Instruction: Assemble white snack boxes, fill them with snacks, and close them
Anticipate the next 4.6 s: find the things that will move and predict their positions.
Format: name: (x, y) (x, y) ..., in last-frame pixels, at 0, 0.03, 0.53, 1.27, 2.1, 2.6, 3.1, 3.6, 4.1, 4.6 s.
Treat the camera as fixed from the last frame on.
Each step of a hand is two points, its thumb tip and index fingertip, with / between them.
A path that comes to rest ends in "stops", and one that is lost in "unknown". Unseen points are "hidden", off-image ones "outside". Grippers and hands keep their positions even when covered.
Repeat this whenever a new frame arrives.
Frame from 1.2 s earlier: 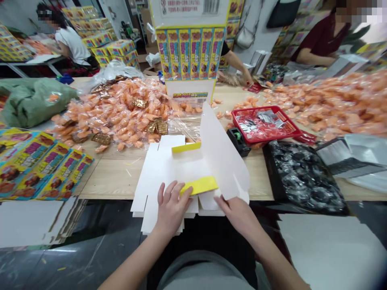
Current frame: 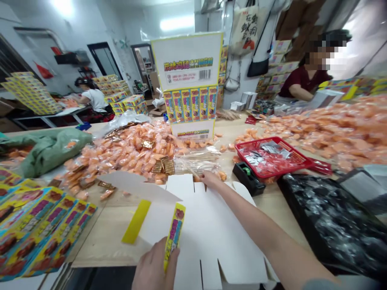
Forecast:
white snack box with colorful printed outside: (156, 217) (156, 217) (180, 213) (203, 217) (209, 214) stops
wrapped wooden skewer: (197, 171) (196, 170) (265, 144) (201, 230) (220, 246) stops
silver foil tray: hidden hidden hidden hidden (386, 179) outside (296, 206) (195, 227) stops
small gold grill plate: hidden hidden hidden hidden hidden hidden (147, 201) (192, 220) (194, 226) (193, 229)
wrapped orange drumstick snack: hidden hidden hidden hidden hidden hidden (128, 207) (185, 211) (190, 214) (196, 216)
left hand: (171, 247)/(169, 238) (173, 247)/(170, 237) (213, 254)/(212, 225) (136, 187)/(137, 185) unknown
right hand: (199, 177)/(201, 178) (199, 178)/(201, 179) (253, 183)/(253, 170) (218, 238)/(213, 232) (279, 228)/(270, 219) (380, 181)/(386, 180) unknown

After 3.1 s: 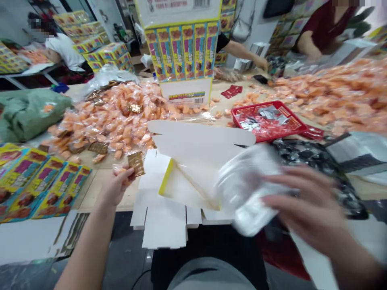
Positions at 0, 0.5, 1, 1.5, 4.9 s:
silver foil tray: (278, 164) (181, 183) stops
small gold grill plate: (137, 164) (182, 179) (182, 184) (182, 181) (182, 181)
wrapped orange drumstick snack: (122, 172) (174, 176) (179, 178) (184, 180) (181, 182)
left hand: (136, 170)/(129, 172) (173, 178)/(171, 178) (177, 178)/(177, 178) (173, 190)/(174, 176) unknown

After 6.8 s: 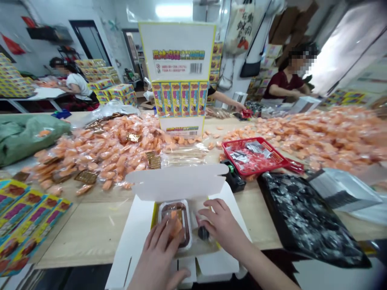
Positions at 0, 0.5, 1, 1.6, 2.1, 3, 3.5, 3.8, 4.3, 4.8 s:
wrapped orange drumstick snack: hidden hidden hidden hidden (201, 174) (212, 229) (207, 234) (204, 237) stops
wrapped orange drumstick snack: hidden hidden hidden hidden hidden (168, 222) (189, 235) (201, 222) (203, 221) (200, 227)
left hand: (181, 262)/(182, 231) (144, 195)/(144, 199) (160, 175)/(159, 178) (178, 159)/(181, 156) unknown
right hand: (208, 214)/(203, 213) (210, 161)/(208, 161) (204, 164)/(205, 162) (189, 155)/(184, 155) (205, 170)/(208, 170) (218, 216)/(215, 203) (202, 218)/(202, 203) (209, 217)/(207, 203) (225, 230)/(224, 214) (217, 227)/(214, 206)

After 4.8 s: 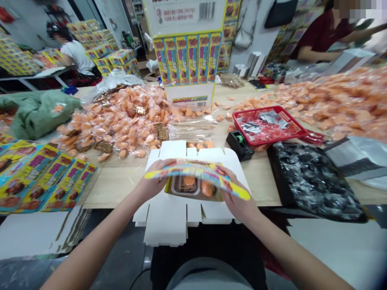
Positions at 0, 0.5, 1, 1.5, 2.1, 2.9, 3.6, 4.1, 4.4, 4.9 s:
white snack box with colorful printed outside: (193, 177) (194, 166) (189, 166) (190, 166) (192, 169) (193, 180) (194, 183) (195, 183) (194, 183) (197, 183)
left hand: (171, 176)/(175, 163) (173, 178)/(171, 161) (175, 168)/(169, 159) (156, 155)/(159, 154) (166, 176)/(164, 157) (206, 182)/(221, 167) (208, 186)/(215, 178) (208, 192)/(216, 182) (216, 181)/(211, 172) (194, 191)/(197, 161)
right hand: (222, 185)/(220, 169) (218, 181)/(215, 165) (214, 136)/(213, 142) (213, 171)/(212, 157) (216, 173)/(215, 160) (252, 144)/(251, 146) (254, 165)/(249, 165) (220, 183)/(225, 163) (219, 188)/(225, 168) (242, 151)/(259, 143)

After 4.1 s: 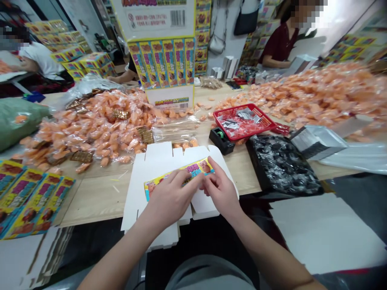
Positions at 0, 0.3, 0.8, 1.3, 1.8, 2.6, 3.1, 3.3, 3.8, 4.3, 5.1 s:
white snack box with colorful printed outside: (180, 180) (181, 180) (192, 175) (186, 174) (190, 177) (188, 180) (172, 185) (171, 184) (179, 184) (60, 173) outside
white snack box with colorful printed outside: (175, 193) (175, 193) (175, 193) (175, 193) (175, 193) (175, 193) (175, 193) (175, 193) (175, 193) (175, 193) (178, 186)
left hand: (192, 186)/(199, 176) (200, 175)/(195, 168) (180, 188)/(180, 159) (168, 186)/(165, 171) (169, 187)/(167, 176) (165, 190)/(169, 178) (156, 201)/(164, 193) (161, 201)/(168, 186) (171, 188)/(169, 175) (82, 196)/(54, 186) (111, 198)/(112, 210)
right hand: (203, 177)/(207, 158) (203, 182)/(207, 163) (223, 146)/(237, 137) (237, 145)/(237, 148) (235, 156)/(234, 158) (242, 166)/(237, 168) (170, 188)/(180, 163) (172, 191)/(180, 167) (177, 198)/(182, 171) (166, 228)/(158, 212) (153, 223)/(158, 226)

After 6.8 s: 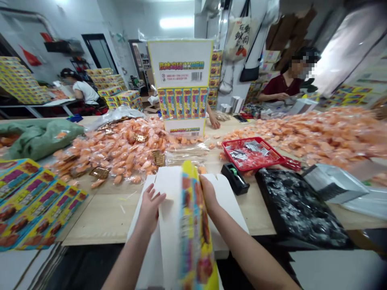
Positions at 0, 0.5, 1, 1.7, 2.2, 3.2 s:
white snack box with colorful printed outside: (187, 222) (204, 221) (207, 214) (206, 208) (198, 212) (196, 204)

